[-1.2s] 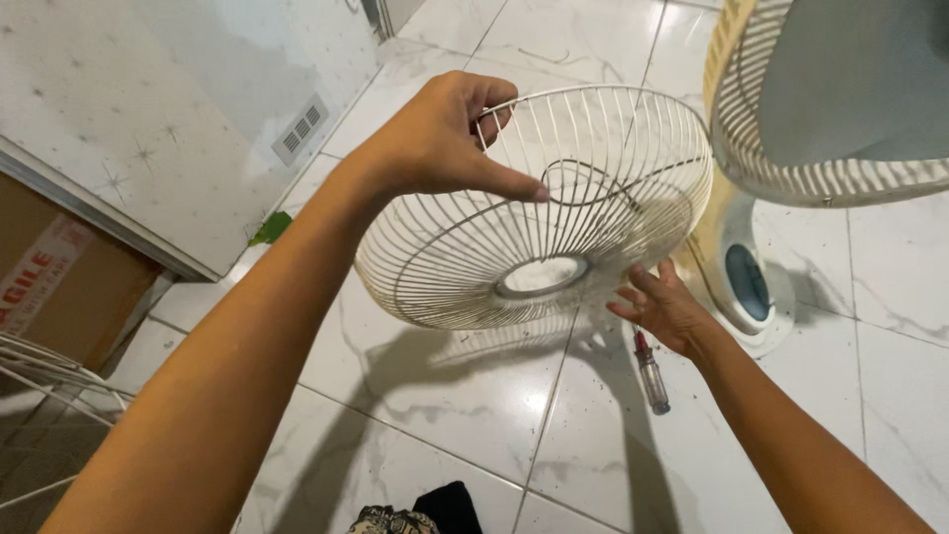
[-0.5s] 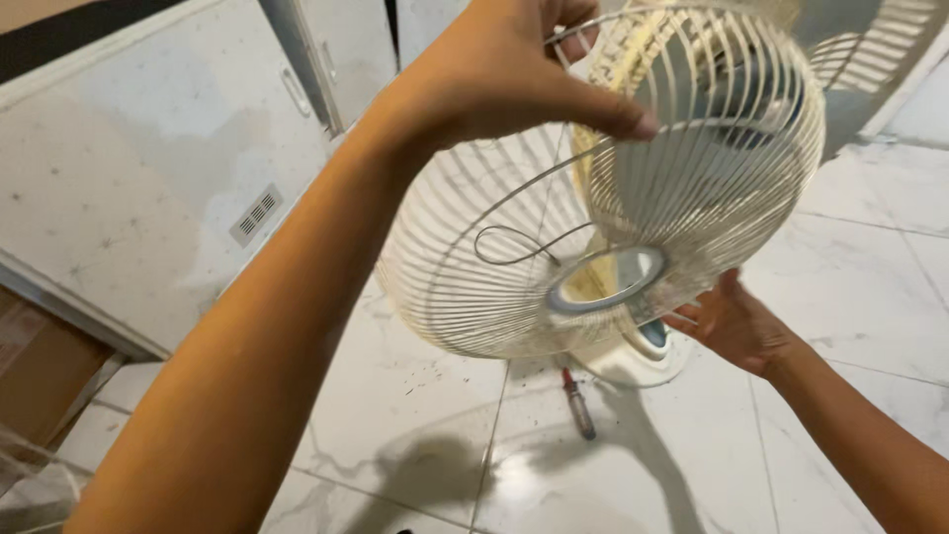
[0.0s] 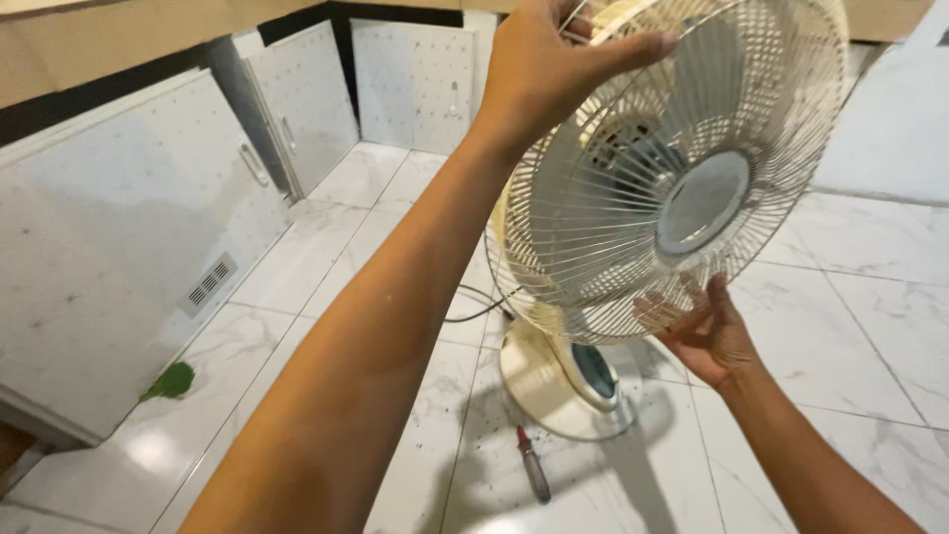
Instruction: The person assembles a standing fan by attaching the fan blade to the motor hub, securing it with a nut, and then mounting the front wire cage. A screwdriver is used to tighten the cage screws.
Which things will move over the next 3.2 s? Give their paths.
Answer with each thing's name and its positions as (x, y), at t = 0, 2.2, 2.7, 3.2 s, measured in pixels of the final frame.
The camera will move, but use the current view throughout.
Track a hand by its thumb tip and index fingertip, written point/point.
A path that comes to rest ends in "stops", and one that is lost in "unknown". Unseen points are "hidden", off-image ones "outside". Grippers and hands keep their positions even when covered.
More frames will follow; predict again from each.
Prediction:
left hand: (661, 50)/(606, 35) (628, 109)/(599, 79) (636, 106)/(600, 69) (621, 106)/(590, 71)
right hand: (724, 278)/(672, 270) (702, 275)/(693, 275) (696, 285)/(685, 285) (695, 280)/(685, 282)

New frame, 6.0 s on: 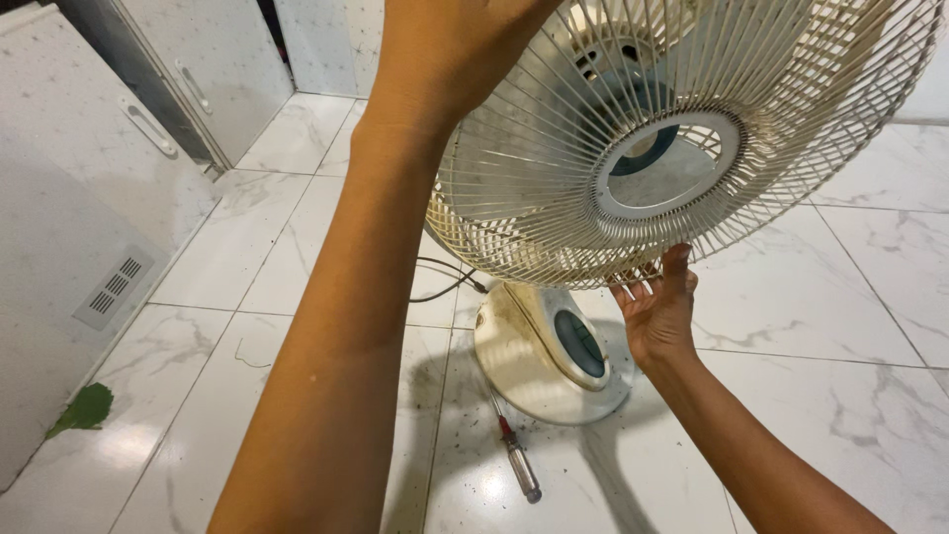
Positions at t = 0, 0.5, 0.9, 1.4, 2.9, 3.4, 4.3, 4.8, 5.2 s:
white front wire fan cage: (667, 122) (667, 119) (668, 114) (675, 62) (690, 73) (663, 96) (654, 115) (693, 52) (670, 66)
right hand: (681, 254)/(670, 250) (680, 248)/(660, 242) (682, 252)/(669, 239) outside (895, 31)/outside (832, 55)/(898, 27) (838, 151)/(847, 153) (865, 144)/(887, 110) (837, 154)/(871, 117)

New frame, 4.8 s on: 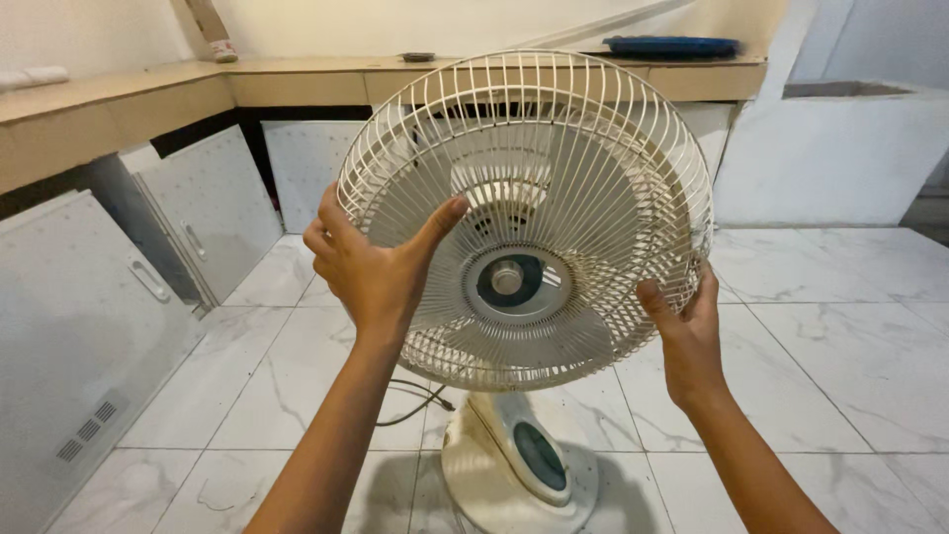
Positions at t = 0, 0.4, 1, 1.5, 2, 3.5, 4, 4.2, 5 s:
white front wire fan cage: (522, 230) (514, 236) (519, 231) (521, 238) (518, 236) (512, 242) (511, 254) stops
left hand: (461, 211)/(332, 189) (460, 227)/(334, 198) (472, 243)/(335, 187) (474, 246)/(341, 183) (410, 265)/(311, 218) (403, 269)/(351, 236) (407, 271)/(345, 236) (407, 266)/(345, 230) (464, 262)/(361, 145)
right hand: (646, 283)/(684, 250) (637, 288)/(678, 254) (630, 292)/(673, 258) (631, 301)/(672, 280) (652, 310)/(656, 291) (661, 302)/(676, 278) (663, 261)/(686, 227) (662, 260)/(682, 225) (627, 277)/(686, 211)

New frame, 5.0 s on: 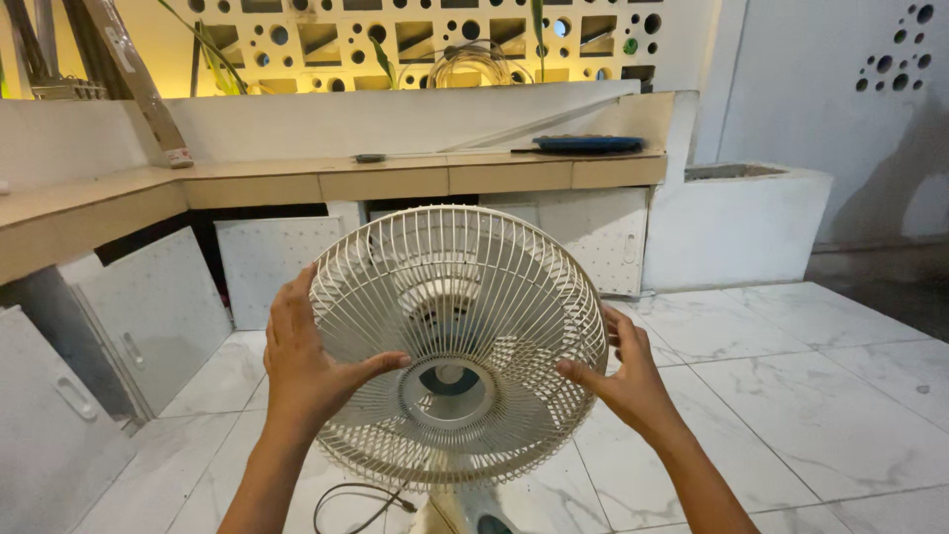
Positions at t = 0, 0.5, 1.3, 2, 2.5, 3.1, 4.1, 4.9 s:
white front wire fan cage: (452, 353) (453, 356) (453, 355) (466, 354) (460, 356) (467, 352) (482, 341) (493, 363)
left hand: (406, 364)/(307, 265) (412, 363)/(309, 269) (389, 365)/(281, 277) (372, 359)/(303, 317) (372, 361)/(298, 322) (342, 400)/(327, 351) (367, 457)/(341, 388) (378, 468)/(369, 416)
right hand: (556, 366)/(601, 301) (536, 331)/(576, 261) (482, 317)/(542, 218) (409, 322)/(409, 194) (385, 351)/(363, 223) (357, 392)/(297, 289) (392, 457)/(438, 421) (413, 480)/(402, 457)

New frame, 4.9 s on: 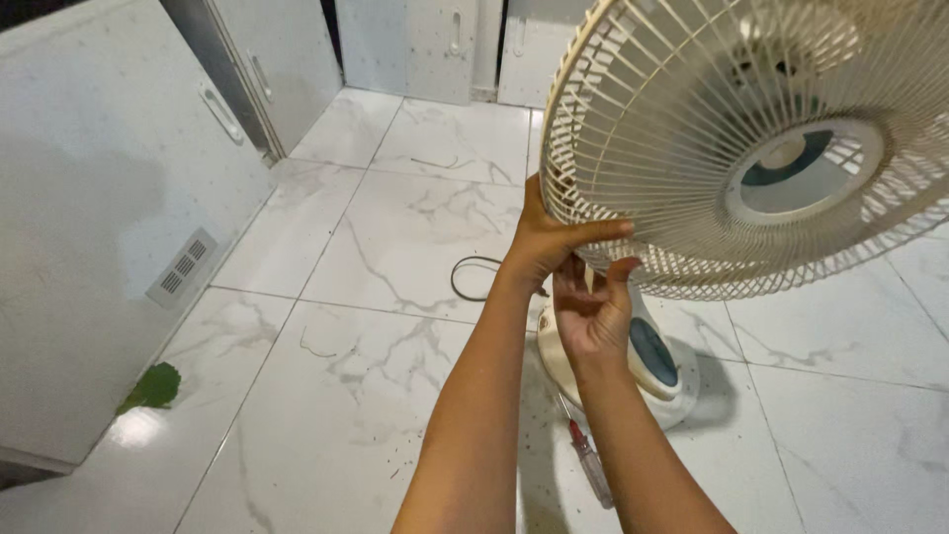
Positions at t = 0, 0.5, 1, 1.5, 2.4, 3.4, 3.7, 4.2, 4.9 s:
white front wire fan cage: (771, 141) (773, 133) (780, 142) (771, 147) hidden (729, 177) (755, 120) (739, 124) (739, 127)
screwdriver with red and clear handle: (584, 449) (584, 449) (584, 449) (584, 449) (584, 449) (600, 359) (609, 320) (587, 311) (580, 322)
left hand: (626, 234)/(594, 177) (635, 227)/(564, 176) (625, 234)/(575, 172) (622, 236)/(597, 179) (586, 366)/(568, 355) (585, 282)/(522, 232) (565, 190)/(529, 169) (553, 192)/(548, 160) (580, 194)/(579, 178)
right hand: (635, 261)/(599, 238) (646, 258)/(606, 247) (630, 266)/(598, 249) (618, 311)/(600, 305) (561, 460)/(575, 434) (591, 369)/(588, 355) (598, 343)/(602, 318) (583, 340)/(592, 314) (583, 350)/(593, 318)

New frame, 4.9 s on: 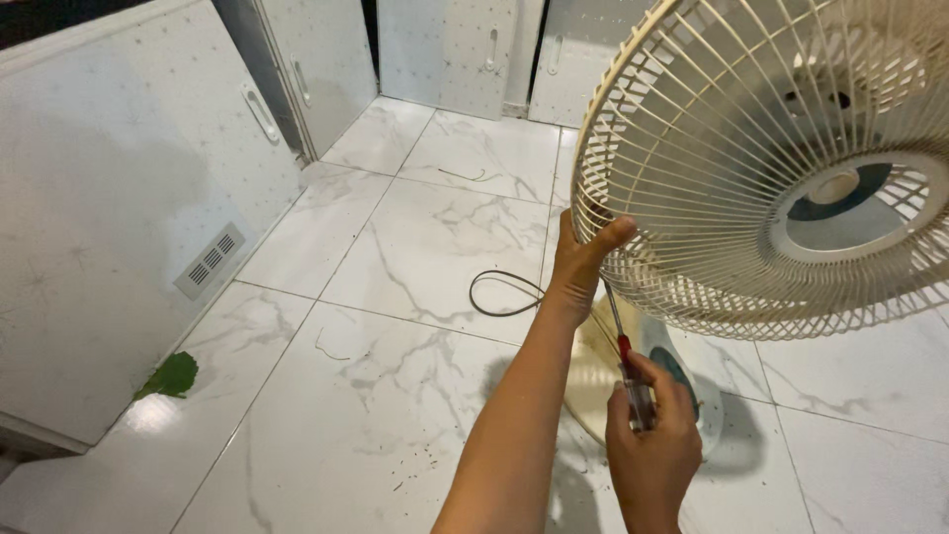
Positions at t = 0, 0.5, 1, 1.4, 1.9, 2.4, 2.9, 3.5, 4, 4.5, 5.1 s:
white front wire fan cage: (801, 171) (806, 170) (817, 168) (822, 167) (820, 164) (818, 168) (809, 170) (817, 168) (821, 170) (821, 176) (811, 178)
screwdriver with red and clear handle: (629, 365) (632, 369) (624, 362) (641, 343) (659, 325) (652, 329) (626, 360) (634, 337) (663, 319) (646, 357) (706, 402)
left hand: (629, 228)/(626, 211) (629, 224)/(622, 209) (628, 225)/(613, 204) (630, 226)/(628, 204) (633, 227)/(619, 203) (627, 233)/(620, 203) (629, 243)/(597, 204) (649, 252)/(625, 199) (656, 259)/(628, 199) (642, 262)/(622, 215) (662, 308)/(661, 292)
right hand: (620, 390)/(632, 356) (625, 395)/(640, 362) (616, 385)/(629, 355) (640, 372)/(647, 339) (665, 351)/(665, 327) (655, 355)/(664, 332) (616, 384)/(636, 354) (623, 357)/(639, 334) (664, 340)/(665, 320) (638, 379)/(650, 357) (688, 420)/(704, 400)

